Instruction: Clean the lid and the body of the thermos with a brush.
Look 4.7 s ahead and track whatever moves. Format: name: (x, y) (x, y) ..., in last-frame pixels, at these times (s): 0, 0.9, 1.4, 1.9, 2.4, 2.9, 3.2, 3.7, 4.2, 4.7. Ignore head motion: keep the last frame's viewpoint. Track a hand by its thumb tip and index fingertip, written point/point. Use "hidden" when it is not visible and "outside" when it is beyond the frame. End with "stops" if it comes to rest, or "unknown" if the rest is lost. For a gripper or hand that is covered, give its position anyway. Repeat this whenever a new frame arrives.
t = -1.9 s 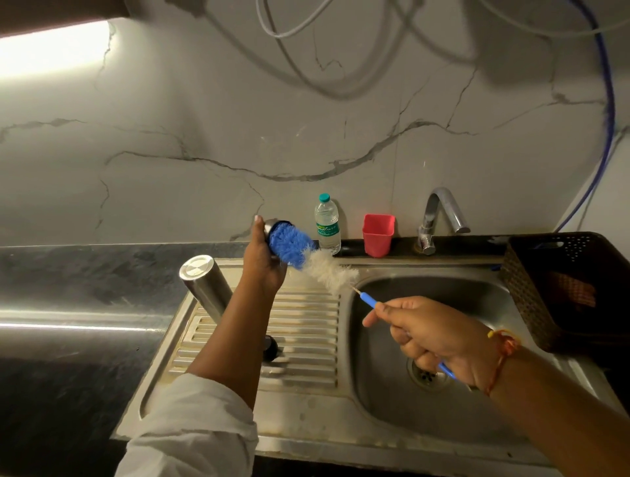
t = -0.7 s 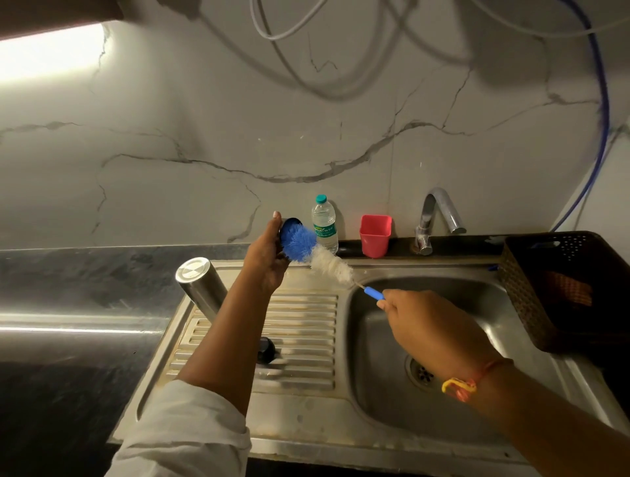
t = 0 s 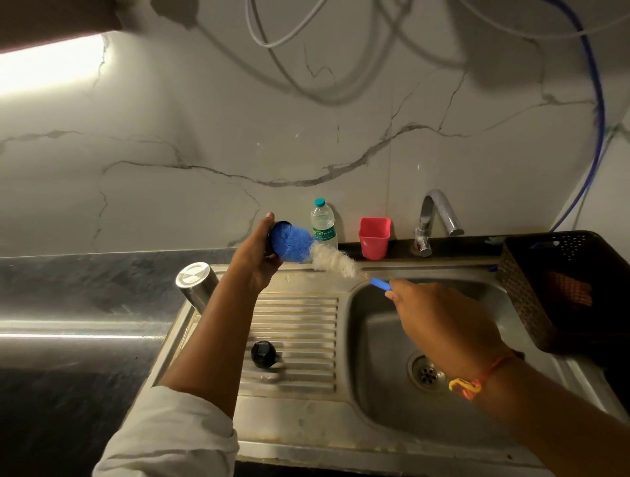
blue and white bottle brush: (341, 264) (340, 262) (362, 254) (352, 278) (352, 283) (335, 264) (338, 274) (338, 256) (333, 267) (330, 264)
steel thermos cup lid: (276, 237) (270, 237) (263, 241) (284, 246) (287, 251) (297, 247) (277, 226) (291, 237) (278, 237) (280, 243)
left hand: (274, 216)/(284, 229) (268, 217)/(280, 229) (249, 223)/(262, 234) (268, 239)/(283, 246) (273, 240)/(287, 239) (281, 230)/(295, 232) (256, 218)/(269, 216) (273, 225)/(287, 226) (264, 222)/(279, 223) (269, 227)/(284, 228)
right hand: (392, 297)/(394, 295) (392, 291)/(400, 304) (407, 287)/(413, 308) (396, 329)/(378, 336) (395, 337)/(383, 323) (375, 306)/(376, 318) (381, 312)/(375, 314) (381, 306)/(373, 292) (374, 316)/(364, 305) (374, 314)/(365, 302)

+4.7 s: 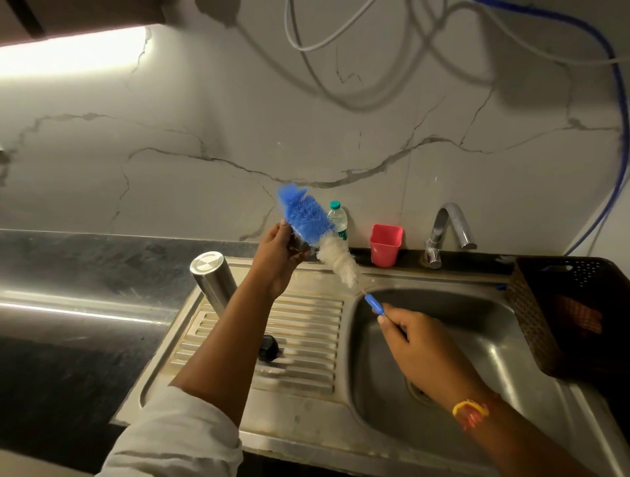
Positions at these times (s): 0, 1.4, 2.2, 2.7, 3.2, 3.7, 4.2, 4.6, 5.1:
blue and white bottle brush: (343, 265) (346, 271) (340, 272) (339, 265) (322, 262) (335, 260) (347, 248) (341, 251) (332, 256)
steel thermos cup lid: (294, 240) (290, 217) (280, 210) (288, 224) (315, 219) (293, 229) (295, 234) (276, 224) (286, 226)
left hand: (285, 223)/(299, 226) (286, 217)/(300, 212) (280, 218)/(298, 210) (283, 230)/(298, 224) (303, 232)/(314, 229) (289, 228)/(301, 217) (275, 224)/(287, 225) (263, 218)/(272, 218) (270, 213)/(288, 218)
right hand: (382, 318)/(373, 305) (380, 332)/(375, 345) (371, 324)/(363, 333) (369, 324)/(359, 330) (361, 323)/(349, 323) (363, 325)/(348, 328) (376, 296)/(364, 308) (378, 300)/(371, 315) (363, 306)/(362, 326)

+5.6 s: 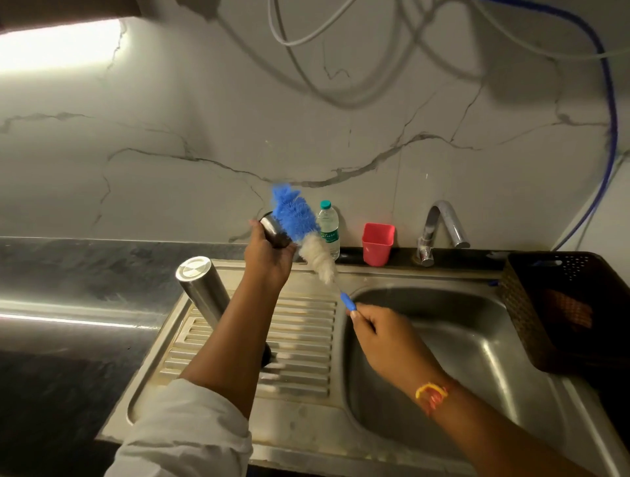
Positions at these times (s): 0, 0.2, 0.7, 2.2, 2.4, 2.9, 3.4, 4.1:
blue and white bottle brush: (320, 261) (317, 256) (332, 249) (339, 257) (337, 257) (337, 266) (343, 262) (329, 258)
steel thermos cup lid: (275, 228) (273, 227) (275, 232) (298, 238) (296, 232) (299, 234) (293, 235) (288, 220)
left hand: (263, 219)/(285, 221) (256, 215)/(277, 219) (261, 222)/(274, 230) (294, 238)/(303, 237) (293, 231)/(302, 229) (297, 233)/(310, 231) (287, 232)/(298, 231) (286, 223)/(300, 220)
right hand: (351, 308)/(352, 331) (350, 309)/(351, 330) (366, 300)/(362, 318) (373, 304)/(373, 320) (370, 310)/(374, 327) (366, 319)/(364, 332) (376, 309)/(369, 311) (361, 313)/(354, 321)

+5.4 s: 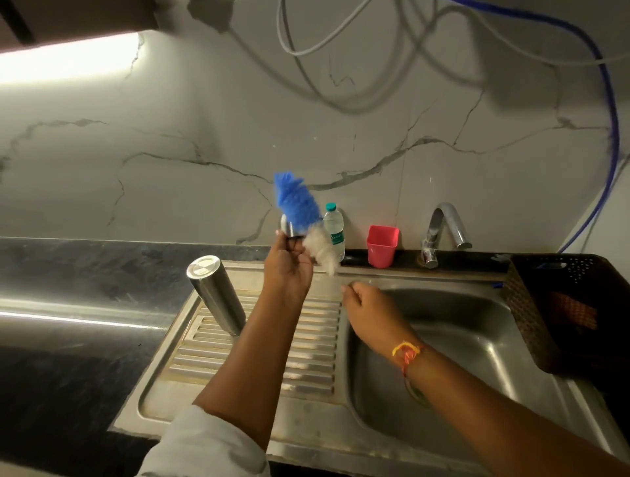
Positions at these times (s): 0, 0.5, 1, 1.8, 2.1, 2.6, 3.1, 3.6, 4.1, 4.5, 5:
blue and white bottle brush: (323, 252) (338, 244) (342, 272) (338, 278) (341, 278) (354, 259) (353, 298) (352, 312) (339, 320) (323, 326) (325, 316)
steel thermos cup lid: (289, 226) (300, 228) (295, 239) (288, 244) (284, 242) (317, 252) (294, 303) (310, 332) (310, 340) stops
black thermos stopper: (273, 349) (273, 349) (273, 349) (273, 349) (273, 349) (273, 349) (273, 349) (273, 349) (229, 351) (198, 353) (169, 332)
left hand: (283, 232)/(298, 224) (288, 234)/(301, 228) (295, 240)/(307, 235) (282, 241)/(295, 239) (270, 240)/(281, 237) (298, 251)/(313, 249) (320, 312)/(292, 289) (323, 343)/(304, 322) (313, 354)/(295, 315) (270, 365)/(262, 342) (266, 313)/(265, 306)
right hand: (342, 279)/(344, 301) (356, 274)/(354, 299) (365, 299)/(363, 325) (359, 303)/(363, 329) (361, 307)/(366, 335) (372, 287)/(368, 310) (372, 324)/(370, 347) (372, 340)/(369, 364) (359, 347)/(356, 369) (341, 354)/(336, 375) (347, 349)/(339, 362)

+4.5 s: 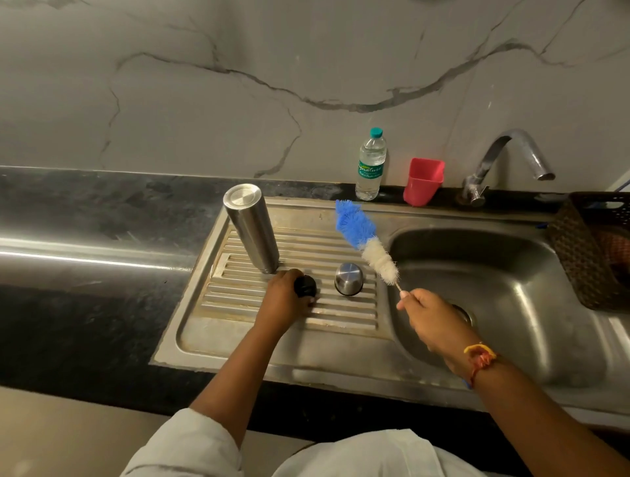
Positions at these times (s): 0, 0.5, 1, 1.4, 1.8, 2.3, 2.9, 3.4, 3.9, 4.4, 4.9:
blue and white bottle brush: (382, 263) (394, 251) (444, 231) (468, 218) (453, 200) (431, 195) (422, 189) (418, 200) (424, 195) (410, 192) (401, 197)
black thermos stopper: (305, 286) (327, 256) (577, 222) outside outside (598, 153) (575, 159) (608, 151) outside (502, 160) (480, 153)
left hand: (313, 302)/(302, 279) (318, 248)/(311, 242) (384, 204)/(383, 203) (414, 193)/(408, 191) (409, 187)/(402, 187) (377, 156)/(370, 157) (356, 176)/(362, 174) (354, 178)/(365, 175) (372, 188)/(374, 177) (334, 172)/(334, 171) (330, 166)/(325, 158)
right hand: (404, 291)/(398, 311) (421, 285)/(410, 298) (476, 266)/(466, 276) (500, 257)/(481, 259) (485, 238)/(468, 238) (461, 223)/(443, 218) (454, 223)/(433, 230) (454, 233)/(433, 244) (451, 226)/(430, 234) (441, 230)/(423, 220) (438, 234)/(419, 231)

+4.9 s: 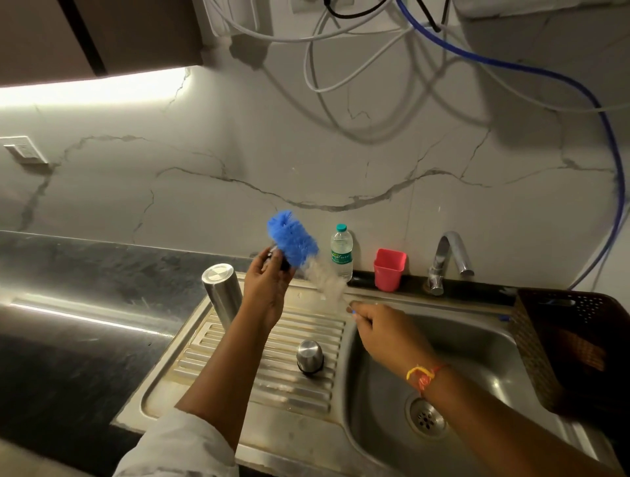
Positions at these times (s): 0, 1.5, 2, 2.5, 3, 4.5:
blue and white bottle brush: (327, 281) (340, 290) (356, 279) (341, 289) (343, 293) (350, 286)
black thermos stopper: (280, 260) (297, 253) (315, 260) (296, 267) (295, 264) (304, 264)
left hand: (279, 254)/(280, 248) (294, 253)/(297, 253) (302, 260)/(307, 259) (286, 248)/(305, 249) (286, 249)/(305, 252) (285, 252)/(306, 256)
right hand: (354, 315)/(344, 311) (360, 320)/(347, 317) (376, 307)/(364, 301) (368, 320)/(355, 315) (366, 316)/(353, 319) (376, 317)/(369, 299)

